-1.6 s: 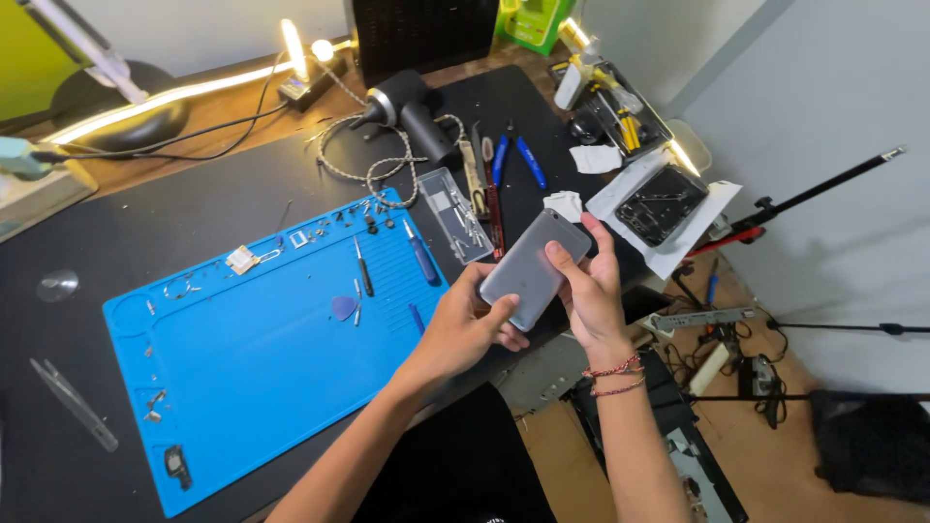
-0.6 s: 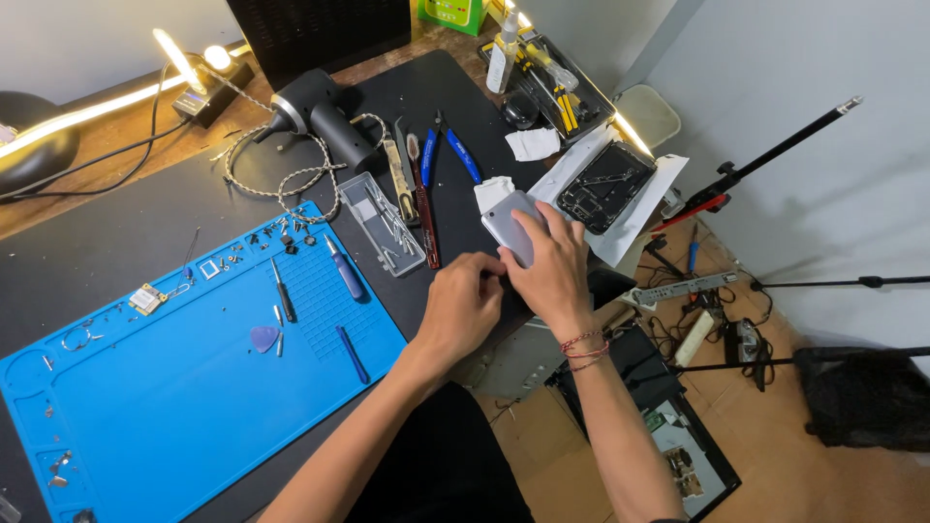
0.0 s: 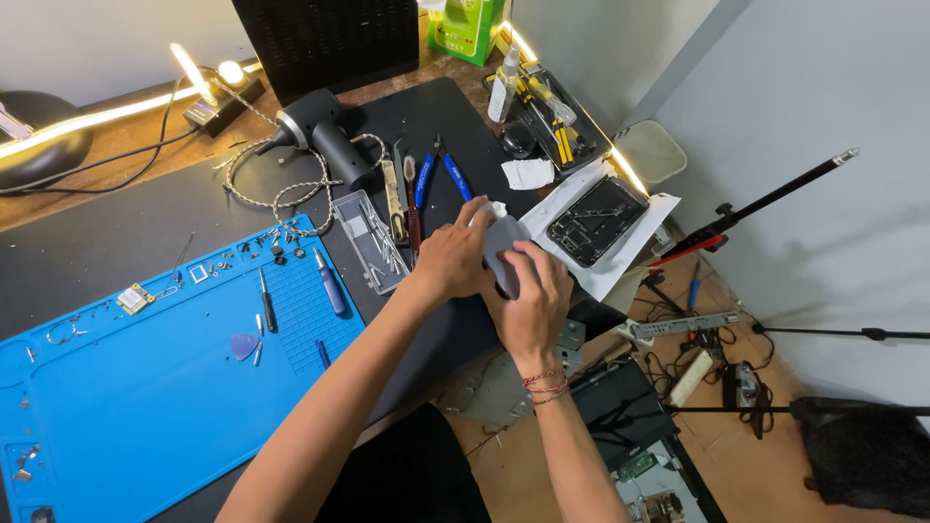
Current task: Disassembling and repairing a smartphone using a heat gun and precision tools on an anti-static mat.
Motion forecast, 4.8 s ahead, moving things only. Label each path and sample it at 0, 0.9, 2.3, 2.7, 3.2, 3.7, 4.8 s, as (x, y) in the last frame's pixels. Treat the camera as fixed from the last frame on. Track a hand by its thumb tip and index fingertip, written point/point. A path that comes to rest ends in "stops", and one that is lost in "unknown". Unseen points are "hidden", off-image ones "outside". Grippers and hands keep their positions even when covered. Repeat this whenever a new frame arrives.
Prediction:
beige utility knife: (394, 200) (394, 200) (394, 200) (394, 200) (394, 200) (394, 200) (369, 160)
red-handled brush: (413, 211) (413, 211) (413, 211) (413, 211) (413, 211) (413, 211) (405, 165)
left hand: (480, 275)/(490, 224) (498, 270)/(505, 223) (495, 245)/(478, 223) (480, 242)/(469, 229) (387, 233)/(394, 199) (340, 279)/(338, 244) (289, 263)/(290, 225)
right hand: (488, 273)/(503, 256) (505, 268)/(511, 263) (507, 301)/(504, 280) (508, 308)/(500, 292) (448, 258)/(442, 243) (388, 226)/(408, 213) (361, 211)/(370, 196)

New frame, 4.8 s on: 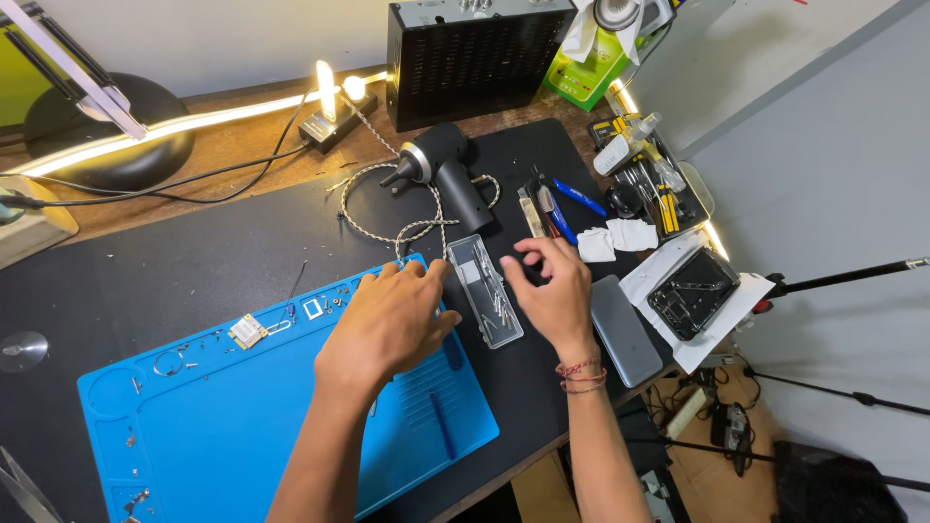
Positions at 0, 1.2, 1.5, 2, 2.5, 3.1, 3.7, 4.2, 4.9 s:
black heat gun: (443, 167) (443, 167) (443, 167) (464, 142) (463, 141) (467, 147) (480, 152) (448, 173) (450, 179)
red-handled brush: (552, 221) (566, 249) stops
clear plastic bit case: (484, 292) (520, 275) (500, 286) stops
left hand: (449, 319)/(442, 274) (434, 323)/(430, 271) (392, 300)/(385, 258) (359, 278)/(370, 248) (384, 280)/(414, 227) (343, 282)/(372, 249) (340, 278)/(371, 260) (365, 253)/(372, 253) (362, 284)/(365, 276)
right hand: (506, 263)/(517, 250) (486, 272)/(503, 250) (436, 250)/(439, 214) (476, 205)/(464, 182) (469, 195)/(485, 157) (471, 183)/(493, 152) (483, 187)/(508, 149) (454, 198)/(472, 168) (463, 203)/(476, 177)

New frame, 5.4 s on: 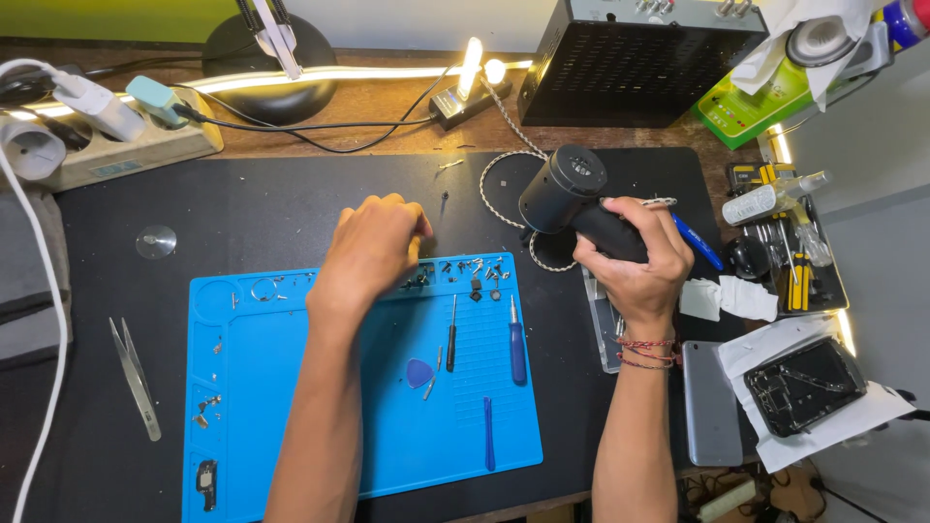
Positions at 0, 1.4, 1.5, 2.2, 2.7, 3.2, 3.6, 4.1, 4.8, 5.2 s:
black heat gun: (574, 200) (538, 200) (538, 201) (502, 197) (453, 175) (353, 150) (285, 178) (185, 183) (221, 117) (201, 125)
left hand: (416, 242)/(422, 243) (450, 208)/(453, 204) (449, 207)/(451, 206) (317, 234)/(310, 255) (242, 239)/(246, 248) (143, 246)/(147, 248) (111, 243)/(121, 237) (86, 238)/(96, 240) (103, 226)/(106, 231) (153, 218)/(161, 225)
right hand: (585, 223)/(609, 205) (559, 225)/(567, 205) (557, 226)/(568, 205) (512, 222)/(532, 194) (470, 193)/(477, 166) (372, 173)/(372, 139) (312, 196)/(296, 161) (229, 198)/(195, 167) (239, 149)/(221, 104) (235, 153)/(204, 114)

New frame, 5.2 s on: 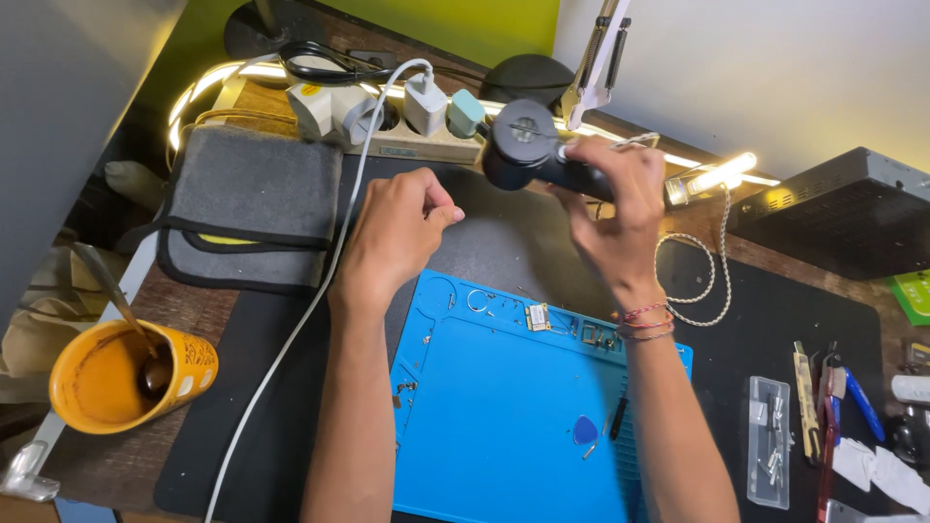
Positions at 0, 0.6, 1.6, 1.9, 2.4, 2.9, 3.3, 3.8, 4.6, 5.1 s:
black heat gun: (535, 153) (760, 229) (810, 283) (705, 230) (785, 284) outside (909, 371) (832, 461) outside outside
left hand: (450, 210)/(451, 217) (519, 252)/(511, 258) (561, 286)/(541, 289) (569, 289)/(553, 292) (579, 301)/(564, 300) (629, 333)/(619, 335) (595, 332)/(600, 329) (617, 370)/(633, 364) (657, 466)/(661, 459) (638, 477)/(638, 470)
right hand: (551, 184)/(572, 153) (772, 252)/(794, 236) (802, 304)/(852, 297) (697, 257)/(743, 244) (769, 303)/(822, 301) outside (886, 393)/outside (829, 486)/(885, 481) outside outside

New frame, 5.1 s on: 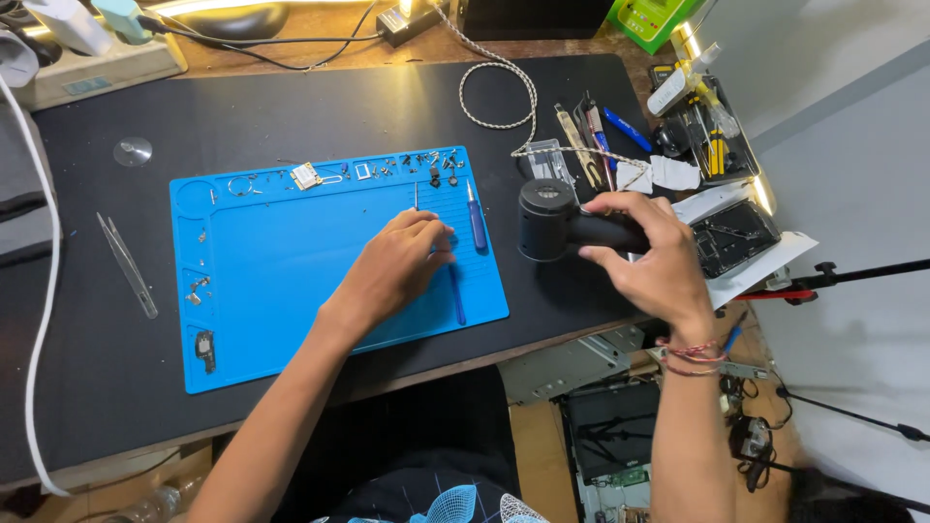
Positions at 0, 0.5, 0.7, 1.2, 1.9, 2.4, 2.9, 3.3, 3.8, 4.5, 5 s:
black heat gun: (561, 224) (512, 208) (414, 247) (285, 208) (240, 172) (371, 117) (407, 113) (573, 41) (513, 60) (515, 71) (515, 71)
left hand: (446, 258)/(441, 251) (365, 250)/(353, 247) (297, 252)/(288, 258) (257, 262)/(255, 271) (257, 267)/(254, 273) (268, 266)/(263, 274) (274, 269)/(269, 276) (350, 227)/(336, 226) (464, 142)/(456, 134) (406, 138)/(398, 129) (368, 139)/(366, 131)
right hand: (584, 256)/(590, 211) (537, 240)/(543, 203) (447, 261)/(438, 227) (318, 231)/(304, 195) (273, 199)/(265, 166) (381, 157)/(393, 120) (425, 148)/(433, 112) (581, 75)/(610, 52) (522, 88)/(542, 64) (470, 151)/(476, 110) (403, 151)/(399, 144)

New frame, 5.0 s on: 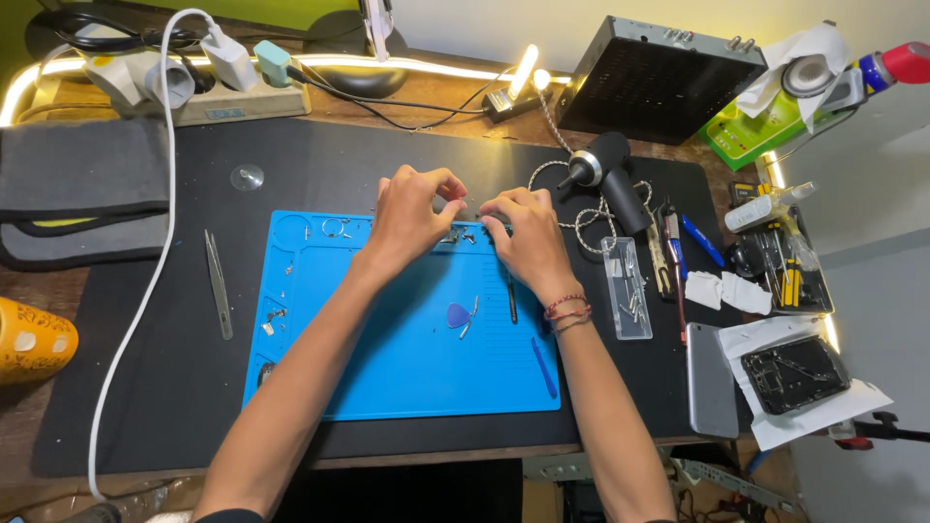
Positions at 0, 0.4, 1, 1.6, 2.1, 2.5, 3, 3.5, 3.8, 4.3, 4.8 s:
blue triangular opening pick: (456, 315) (456, 315) (456, 315) (453, 303) (427, 283) (439, 289) (446, 300) (454, 311) (484, 323) (529, 331) (582, 342)
blue plastic pry tool: (543, 368) (543, 368) (543, 368) hidden hidden hidden hidden (542, 345) (556, 336) (575, 323) (577, 318)
small silver screwdriver bit: (475, 305) (475, 305) (475, 305) (475, 305) (472, 305) (489, 305) (508, 304) stops
small silver screwdriver bit: (464, 330) (464, 330) (464, 330) (464, 330) (464, 330) (464, 330) (464, 330) (464, 330) (489, 334) (506, 344) (525, 354)
left hand: (459, 209)/(460, 201) (424, 219)/(428, 216) (426, 267)/(430, 260) (462, 319)/(457, 300) (434, 300)/(430, 292) (434, 328)/(426, 325) (478, 293)/(479, 291) (454, 323)/(450, 308) (482, 334)/(480, 319) (540, 306)/(535, 308) (485, 294)/(499, 269)
right hand: (487, 223)/(484, 216) (478, 212)/(488, 216) (494, 226)/(495, 227) (488, 309)/(481, 294) (479, 308)/(476, 300) (480, 297)/(484, 300) (526, 306)/(523, 300) (539, 351)/(540, 339) (554, 345)/(555, 335) (582, 312)/(585, 303) (562, 343)/(566, 322)

